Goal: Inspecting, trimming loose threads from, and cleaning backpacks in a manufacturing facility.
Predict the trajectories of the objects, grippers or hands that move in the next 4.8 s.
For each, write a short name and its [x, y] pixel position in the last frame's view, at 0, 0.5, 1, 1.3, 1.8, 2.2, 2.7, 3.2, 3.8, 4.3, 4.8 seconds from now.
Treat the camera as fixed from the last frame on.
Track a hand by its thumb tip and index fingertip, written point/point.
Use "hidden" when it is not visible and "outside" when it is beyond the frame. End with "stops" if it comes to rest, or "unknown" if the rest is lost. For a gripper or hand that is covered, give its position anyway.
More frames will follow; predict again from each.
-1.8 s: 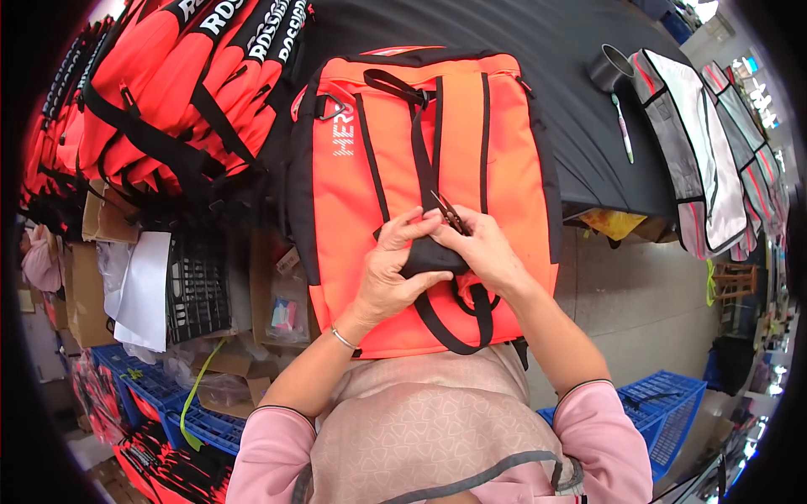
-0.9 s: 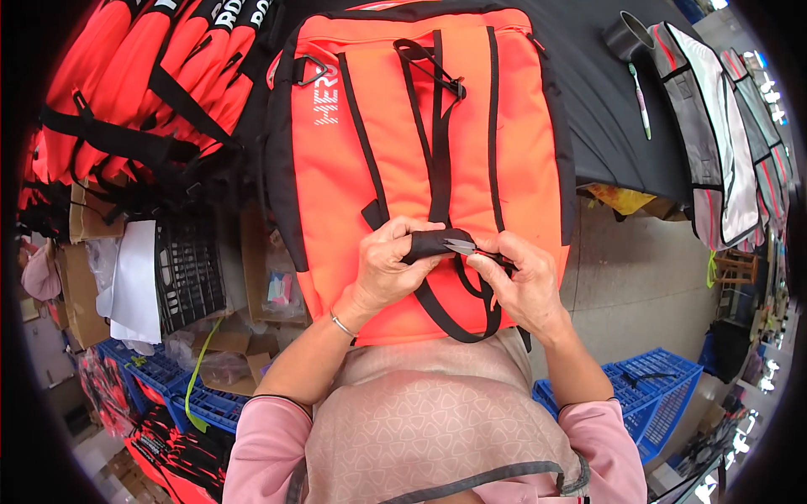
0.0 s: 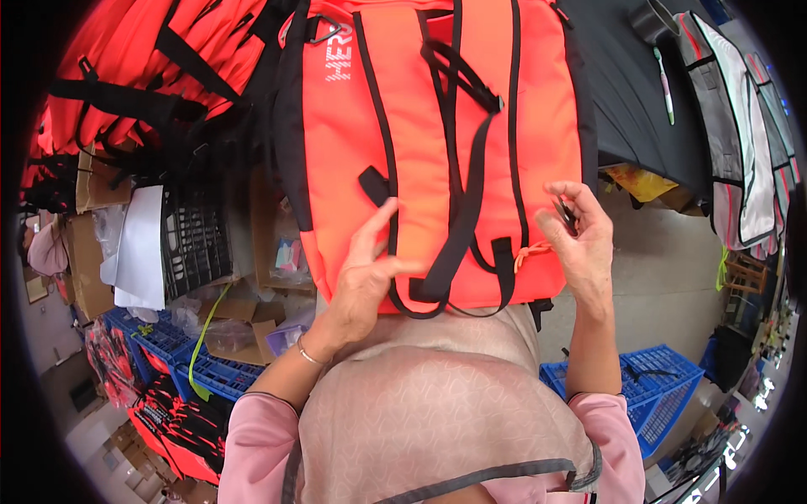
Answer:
black thread snips with orange cord: [566, 214] [501, 277] [517, 273] [486, 245] [479, 198] [502, 235] [497, 260] [496, 259] [486, 267] [498, 256] [497, 256]
left hand: [412, 274]/[417, 257] [415, 266]/[417, 248] [424, 265]/[428, 241] [434, 282]/[431, 249] [432, 270]/[436, 253] [434, 268]/[435, 255] [423, 256]/[428, 259] [432, 257]/[439, 257] [428, 256]/[436, 255] [428, 254]/[432, 259] [434, 257]/[441, 256]
right hand: [536, 210]/[548, 191] [488, 274]/[498, 272] [476, 286]/[484, 275] [452, 249]/[472, 221] [445, 199]/[454, 188] [489, 246]/[498, 217] [488, 273]/[509, 248] [487, 272]/[505, 244] [481, 275]/[492, 253] [490, 267]/[508, 247] [489, 269]/[506, 246]

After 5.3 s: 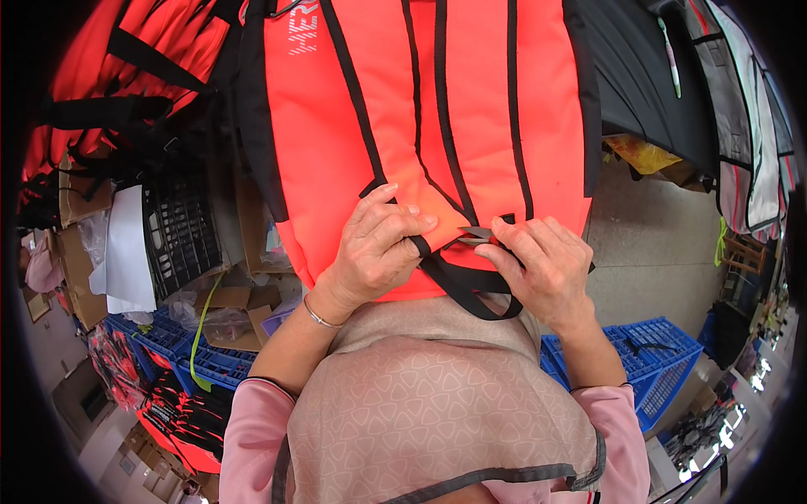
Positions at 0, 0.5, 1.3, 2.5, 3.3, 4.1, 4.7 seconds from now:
black thread snips with orange cord: [490, 237] [490, 235] [495, 235] [487, 218] [479, 207] [535, 262] [410, 164]
left hand: [422, 238]/[431, 238] [418, 238]/[421, 242] [419, 238]/[423, 240] [432, 237]/[430, 212] [429, 234]/[432, 208] [429, 202]/[417, 209] [449, 224]/[437, 216]
right hand: [484, 251]/[499, 224] [481, 248]/[498, 226] [486, 248]/[504, 223] [477, 211]/[476, 210] [470, 216]/[488, 205] [511, 265]/[506, 243] [416, 164]/[418, 157]

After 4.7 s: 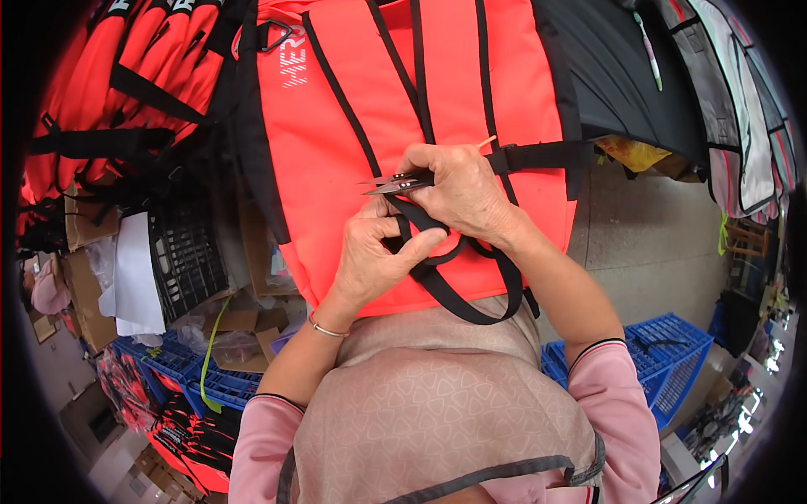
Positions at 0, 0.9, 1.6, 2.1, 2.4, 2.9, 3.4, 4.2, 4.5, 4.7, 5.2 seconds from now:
orange and black HERO backpack: [416, 136] [418, 137] [416, 135] [416, 135] [416, 135] [413, 136] [414, 137] [411, 120] [414, 112] [420, 105] [414, 98]
black thread snips with orange cord: [400, 184] [435, 268] [481, 235] [478, 237] [476, 235] [504, 234] [478, 240] [591, 194] [454, 169] [437, 175] [456, 182]
left hand: [440, 238]/[429, 231] [424, 218]/[407, 243] [418, 216]/[421, 233] [418, 220]/[426, 229] [417, 211]/[419, 232] [418, 215]/[414, 235] [423, 220]/[415, 238] [453, 295]/[418, 280] [433, 291]/[420, 272] [341, 244]/[339, 240] [283, 156]/[253, 133]
right hand: [406, 183]/[407, 176] [453, 249]/[455, 237] [473, 250]/[489, 228] [471, 251]/[483, 229] [468, 245]/[474, 232] [470, 247]/[485, 218] [454, 236]/[461, 228] [558, 165]/[559, 170] [399, 169]/[392, 157] [396, 188]/[395, 189] [409, 193]/[409, 200]

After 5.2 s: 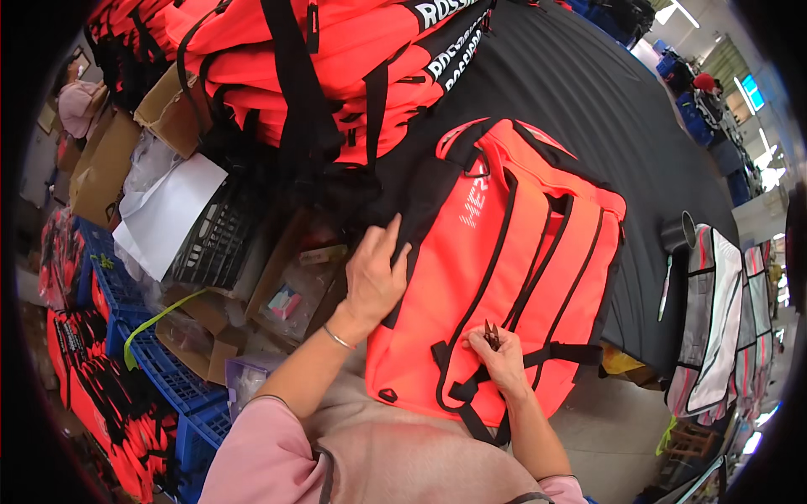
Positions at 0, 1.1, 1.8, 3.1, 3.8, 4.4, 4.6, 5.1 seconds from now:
orange and black HERO backpack: [507, 267] [512, 273] [518, 281] [493, 279] [501, 269] stops
black thread snips with orange cord: [492, 336] [486, 302] [469, 215] [644, 263] [644, 274] stops
white and green toothbrush: [666, 287] [666, 287] [666, 287] [666, 287] [662, 286] [697, 246] [685, 241] [692, 246]
left hand: [404, 251]/[399, 217] [398, 337]/[380, 290] [416, 336]/[392, 319] [419, 256]/[425, 254] [522, 211]/[529, 176] [532, 238]/[531, 200] [534, 240]/[534, 201] [534, 232]/[534, 197]
right hand: [470, 333]/[465, 337] [456, 297]/[453, 302] [434, 215]/[449, 232] [635, 262]/[628, 261] [657, 296]/[664, 295] [701, 251]/[699, 252] [693, 242]/[690, 245] [692, 260]/[689, 261]

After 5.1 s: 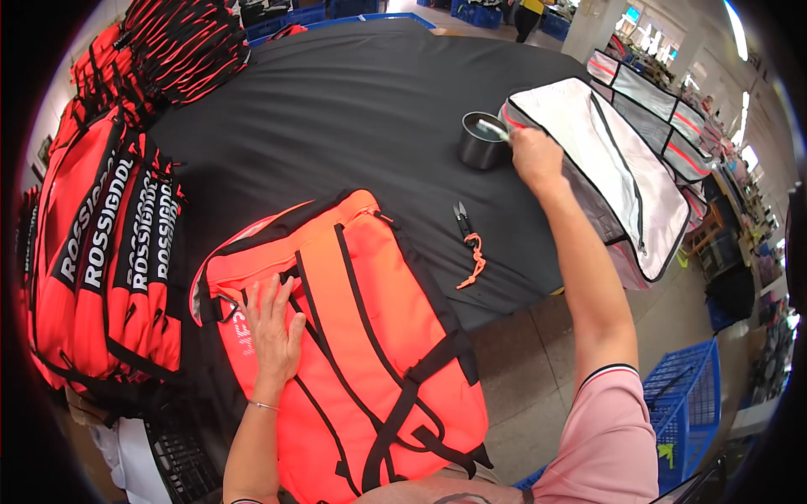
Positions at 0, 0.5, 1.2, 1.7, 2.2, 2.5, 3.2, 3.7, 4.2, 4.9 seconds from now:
white and green toothbrush: [506, 136] [499, 148] [378, 211] [364, 231] [359, 230] [345, 235] [315, 252] [283, 270] [277, 273] [298, 260]
left hand: [305, 313]/[288, 281] [249, 397]/[202, 370] [401, 318]/[361, 271] [404, 320]/[362, 273] [403, 323]/[362, 275] [402, 320]/[363, 271] [316, 339]/[285, 295] [304, 342]/[279, 298] [315, 337]/[286, 296] [315, 336]/[286, 295]
right hand: [520, 147]/[520, 150] [508, 162]/[512, 151] [406, 209]/[401, 201] [391, 222]/[392, 216] [388, 217]/[395, 215] [369, 227]/[374, 223] [347, 243]/[341, 239] [308, 268]/[305, 264] [311, 262]/[311, 260] [330, 249]/[331, 244]

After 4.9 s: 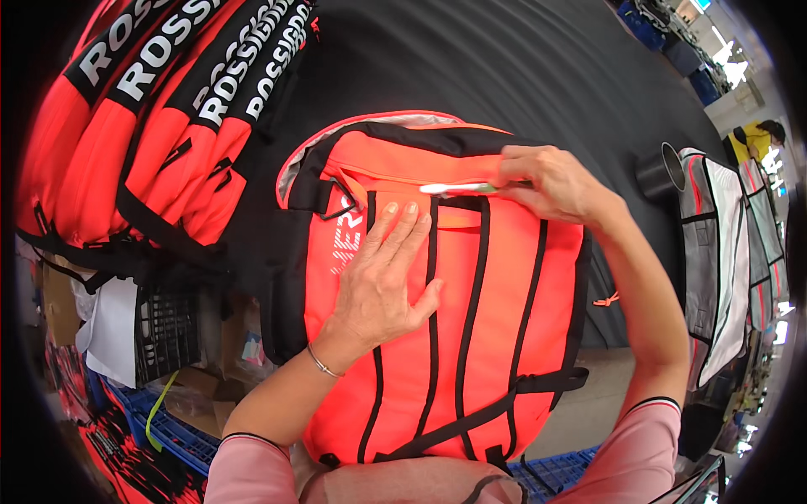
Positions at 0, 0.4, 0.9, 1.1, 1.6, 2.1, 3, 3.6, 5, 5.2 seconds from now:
orange and black HERO backpack: [435, 290] [435, 290] [435, 290] [435, 290] [435, 290] [435, 290] [404, 292] [560, 381] [652, 412] [556, 452]
white and green toothbrush: [475, 188] [439, 185] [399, 187] [411, 195] [589, 174] [652, 234] [653, 244] hidden hidden hidden
left hand: [433, 280]/[425, 217] [434, 281]/[429, 217] [436, 282]/[436, 225] [434, 286]/[434, 231] [418, 285]/[426, 229] [399, 263]/[405, 214] [261, 219]/[237, 205] [225, 307]/[222, 223] [156, 51]/[310, 83] [42, 181]/[129, 196]
right hand: [504, 192]/[505, 186] [461, 189]/[467, 182] [416, 190]/[418, 183] [438, 198]/[439, 191] [611, 186]/[610, 178] [636, 240]/[639, 235] [532, 257]/[547, 246] [682, 394]/[671, 372] unknown

